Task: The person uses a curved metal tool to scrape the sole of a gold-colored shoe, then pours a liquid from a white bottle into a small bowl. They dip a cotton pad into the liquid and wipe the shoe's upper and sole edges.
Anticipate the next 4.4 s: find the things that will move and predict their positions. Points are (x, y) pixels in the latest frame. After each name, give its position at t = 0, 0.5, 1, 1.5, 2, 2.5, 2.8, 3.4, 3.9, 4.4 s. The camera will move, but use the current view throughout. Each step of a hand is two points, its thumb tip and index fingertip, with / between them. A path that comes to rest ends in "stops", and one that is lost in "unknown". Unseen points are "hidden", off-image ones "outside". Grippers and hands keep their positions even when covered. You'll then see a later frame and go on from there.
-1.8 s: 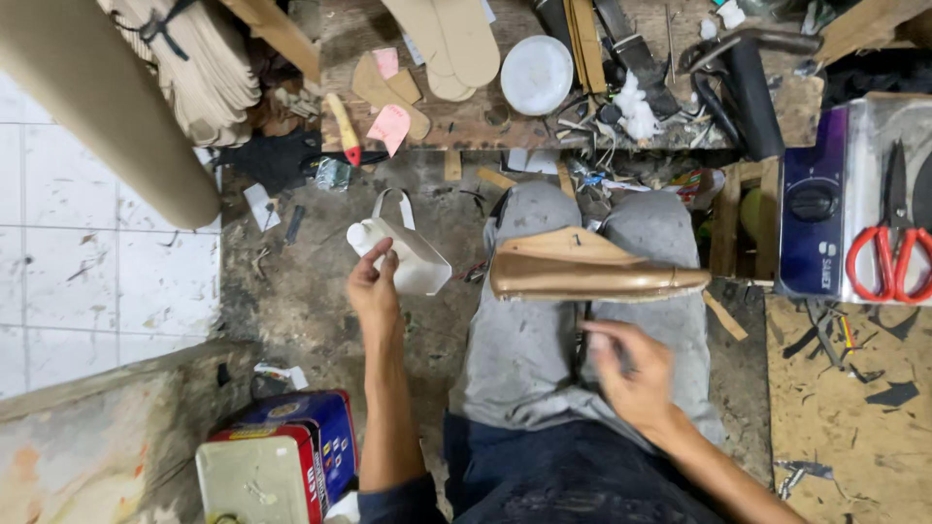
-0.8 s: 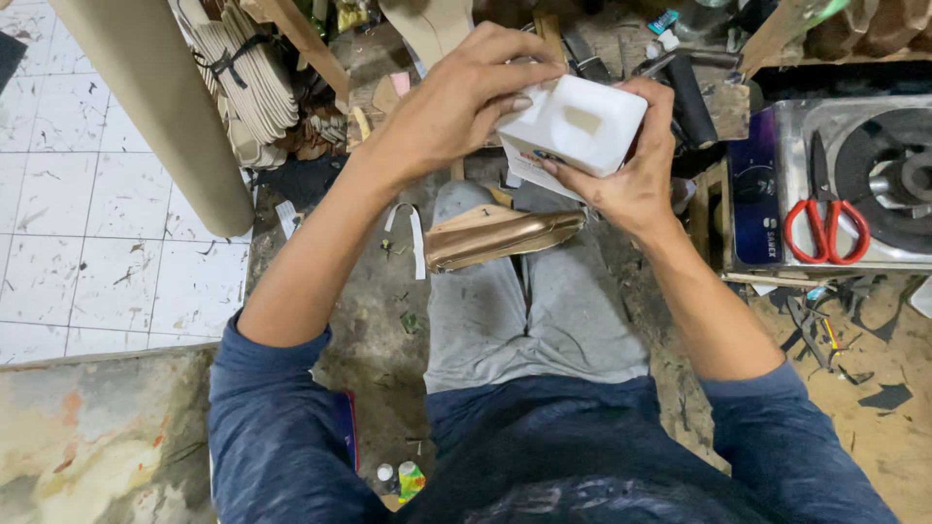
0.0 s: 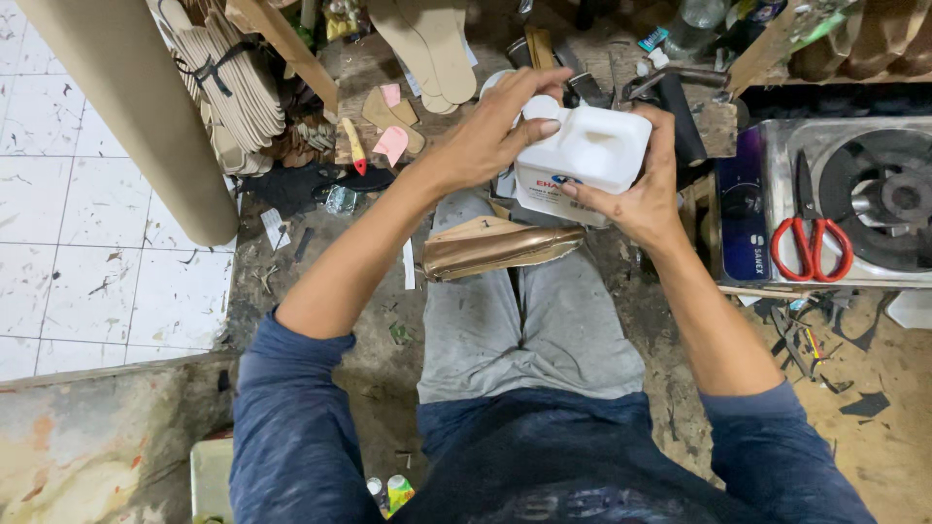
white plastic bottle: (582, 157) (593, 156) (595, 131) (591, 123) (580, 122) (593, 113) (588, 110) stops
white bottle cap: (540, 111) (550, 106) (554, 83) (551, 72) (502, 61) (476, 180) (479, 180) (483, 179) (481, 179) (494, 145)
left hand: (550, 123)/(565, 84) (572, 118)/(552, 94) (572, 98)/(571, 66) (567, 86)/(572, 41) (534, 61)/(516, 53) (475, 180)/(473, 164) (478, 182)/(477, 167) (481, 181)/(479, 166) (481, 181)/(479, 167) (495, 152)/(490, 135)
right hand: (565, 186)/(624, 120) (570, 183)/(635, 122) (568, 157)/(639, 102) (565, 150)/(632, 96) (563, 149)/(629, 94) (576, 139)/(628, 79) (577, 133)/(620, 76) (576, 135)/(609, 72) (575, 133)/(605, 70) (574, 133)/(614, 68)

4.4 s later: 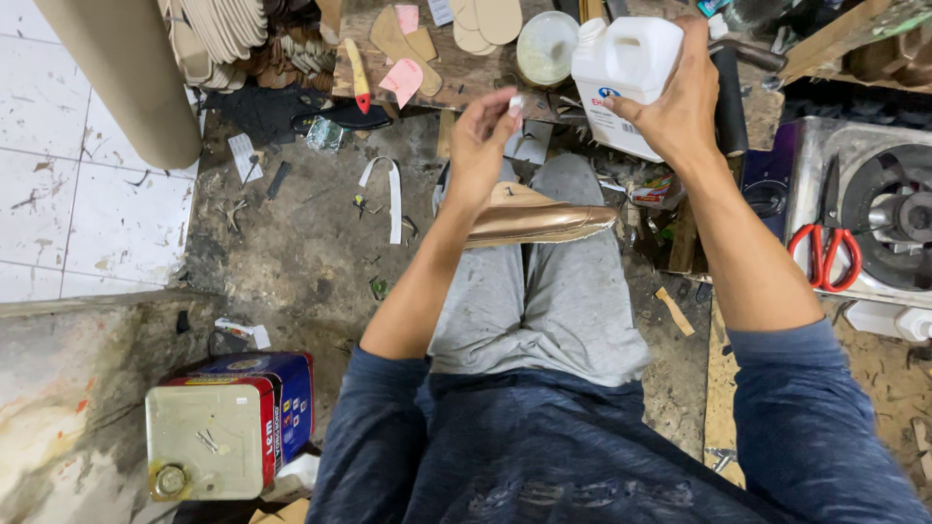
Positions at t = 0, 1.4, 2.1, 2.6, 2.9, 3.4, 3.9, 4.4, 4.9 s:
gold shoe on a wooden last: (533, 220) (533, 220) (533, 220) (533, 220) (533, 220) (533, 220) (533, 220) (533, 220) (553, 233)
white plastic bottle: (626, 79) (684, 131) (694, 202) (692, 225) (693, 232) (701, 253) (664, 277) (631, 297) (636, 313)
white bottle cap: (515, 103) (657, 78) (686, 155) (687, 182) (687, 192) (664, 231) (647, 259) (635, 279) (639, 296)
left hand: (516, 112)/(512, 91) (656, 93)/(672, 63) (673, 168)/(705, 150) (682, 201)/(695, 171) (674, 213)/(699, 189) (689, 239)/(724, 219) (658, 271)/(685, 258) (580, 231)/(599, 201) (508, 207)/(513, 186)
right hand: (607, 103)/(670, 36) (647, 154)/(729, 115) (663, 215)/(742, 191) (657, 240)/(735, 220) (657, 245)/(735, 229) (652, 253)/(724, 237) (641, 278)/(667, 264) (616, 295)/(629, 295) (650, 279)/(667, 276)

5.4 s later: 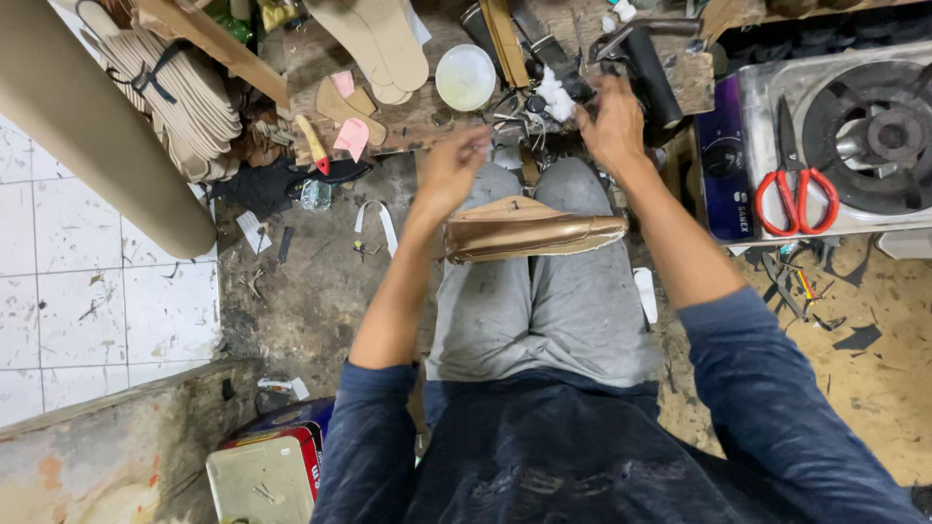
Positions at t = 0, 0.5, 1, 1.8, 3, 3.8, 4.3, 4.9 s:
large white cotton wad: (555, 96) (560, 99) (562, 75) (554, 46) (570, 51) (550, 64) (535, 73) (535, 73)
small white cotton pad: hidden hidden hidden (592, 70) (591, 61) (595, 49) (586, 112) (560, 200)
left hand: (481, 156)/(484, 130) (541, 112)/(558, 79) (563, 83)/(570, 74) (542, 68)/(551, 21) (567, 47)/(583, 37) (545, 34)/(550, 7) (570, 117)/(576, 103) (530, 220)/(544, 195)
right hand: (581, 104)/(589, 85) (574, 107)/(582, 94) (578, 81)/(578, 77) (600, 73)/(600, 65) (601, 58)/(601, 55) (609, 50)/(609, 45) (582, 117)/(583, 98) (563, 199)/(560, 184)

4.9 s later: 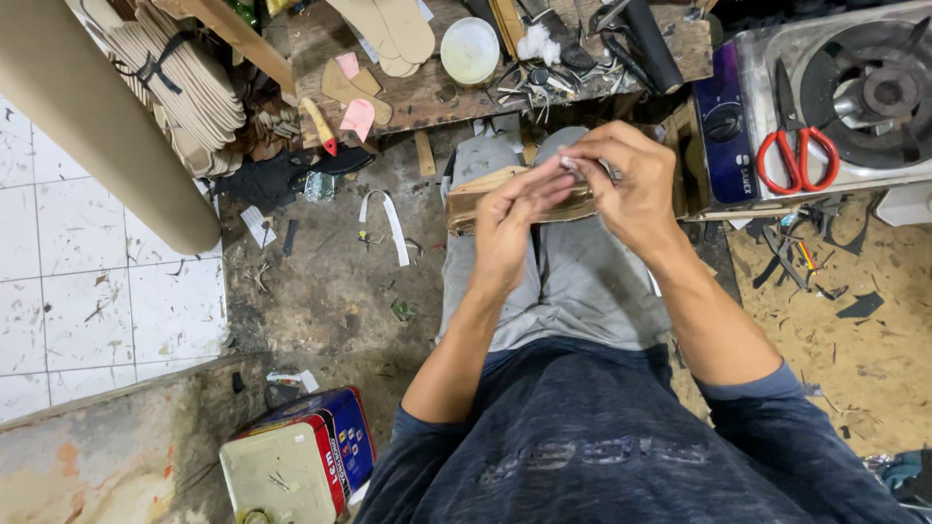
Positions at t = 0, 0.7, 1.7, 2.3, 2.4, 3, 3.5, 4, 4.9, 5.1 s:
gold shoe on a wooden last: (488, 198) (488, 198) (488, 198) (488, 198) (488, 198) (488, 198) (522, 185) (519, 205) (479, 169) (464, 139)
small white cotton pad: (568, 162) (557, 174) (546, 188) (532, 177) (533, 176) (540, 154) (528, 64) (499, 56) (498, 48) outside
left hand: (539, 185)/(552, 159) (550, 180)/(557, 169) (534, 195)/(544, 186) (525, 182)/(536, 181) (523, 179)/(533, 180) (528, 156)/(536, 160) (497, 173)/(485, 154) (506, 218)/(490, 187) (443, 206)/(462, 173) (444, 200)/(451, 151)
right hand: (572, 159)/(569, 143) (563, 184)/(566, 165) (555, 187)/(556, 176) (545, 185)/(541, 167) (546, 180)/(541, 166) (549, 152)/(548, 139) (535, 62)/(533, 62) (500, 64)/(500, 55) (504, 43)/(506, 39) (528, 5)/(536, 2)

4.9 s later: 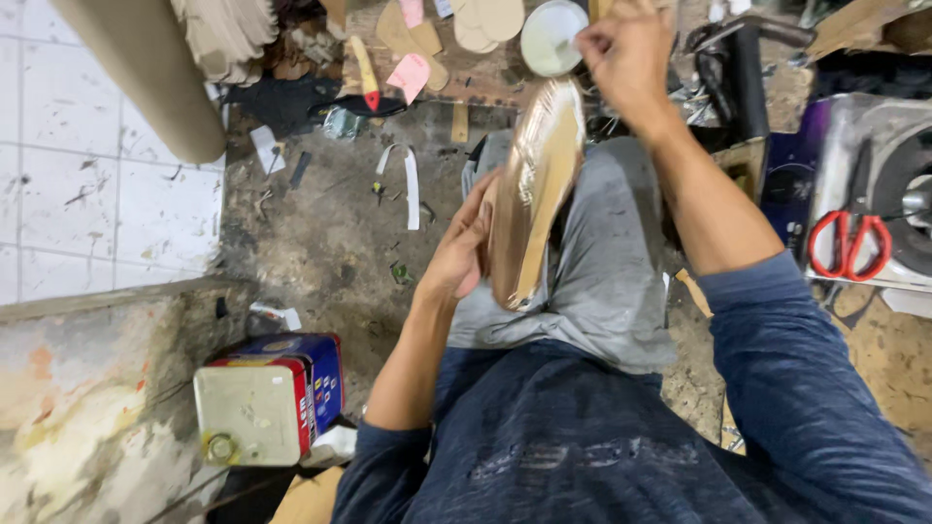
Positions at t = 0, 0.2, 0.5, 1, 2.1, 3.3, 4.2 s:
gold shoe on a wooden last: (534, 192) (537, 179) (605, 229) (667, 305) (703, 319) (758, 404) (689, 349)
small white cotton pad: (577, 42) (636, 11) (600, 170) (608, 196) (750, 137) (636, 242) (626, 255)
left hand: (481, 211)/(505, 172) (489, 214)/(503, 152) (514, 212)/(528, 143) (541, 226)/(553, 149) (531, 230)/(571, 153) (597, 237)/(595, 189) (587, 242)/(594, 185)
right hand: (585, 38)/(588, 35) (636, 22)/(645, 21) (606, 171)/(626, 163) (615, 209)/(632, 194) (758, 171)/(735, 161) (635, 258)/(655, 242) (638, 264)/(646, 246)

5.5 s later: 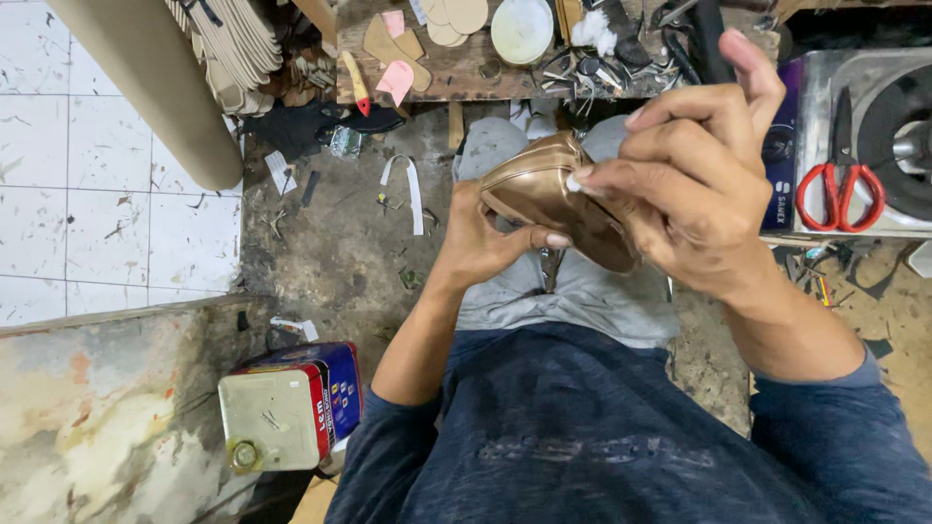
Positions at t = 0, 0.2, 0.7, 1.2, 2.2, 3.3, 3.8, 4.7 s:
gold shoe on a wooden last: (553, 201) (555, 205) (556, 218) (555, 226) (547, 226) (492, 199) (474, 190) (491, 155)
small white cotton pad: (574, 182) (572, 186) (563, 142) (564, 140) (567, 126) (558, 28) (550, 39) (494, 83)
left hand: (566, 240)/(554, 177) (565, 241)/(553, 183) (522, 193)/(511, 127) (516, 181)/(532, 132) (508, 170)/(542, 118) (442, 185)/(499, 167) (428, 183)/(477, 160) (455, 154)/(465, 116)
right hand: (581, 188)/(592, 173) (585, 187)/(591, 173) (575, 151)/(587, 133) (572, 149)/(579, 136) (592, 132)/(597, 119) (560, 28)/(565, 21) (557, 43)/(558, 37) (515, 90)/(509, 73)

